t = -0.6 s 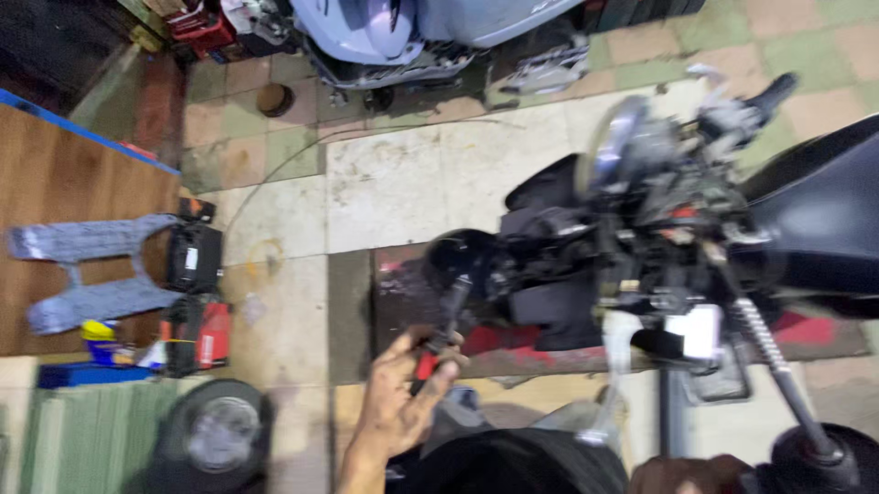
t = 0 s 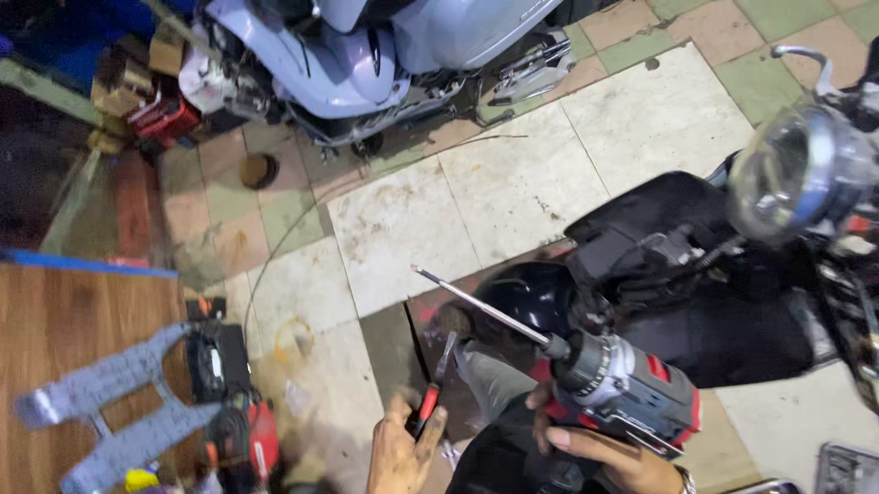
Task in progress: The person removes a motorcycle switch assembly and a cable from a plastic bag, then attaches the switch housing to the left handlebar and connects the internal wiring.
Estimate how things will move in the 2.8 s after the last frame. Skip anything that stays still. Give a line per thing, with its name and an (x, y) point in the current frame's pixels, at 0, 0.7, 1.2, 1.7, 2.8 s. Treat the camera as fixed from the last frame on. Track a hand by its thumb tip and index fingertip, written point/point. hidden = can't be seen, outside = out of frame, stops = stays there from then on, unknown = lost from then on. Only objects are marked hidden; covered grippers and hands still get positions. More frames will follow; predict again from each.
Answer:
red-handled pliers: (435, 384) (446, 129) (638, 55) (776, 66) (776, 101)
red and grey cordless drill with long bit: (618, 388) (551, 181) (560, 195) (537, 219) (566, 96)
left hand: (440, 415)/(425, 424) (441, 145)/(437, 150) (593, 42)/(602, 57) (765, 24)/(748, 66) (756, 49)/(750, 100)
right hand: (555, 439)/(540, 402) (483, 188)/(483, 161) (522, 139)/(543, 130) (532, 170)/(555, 179) (585, 61)/(601, 83)

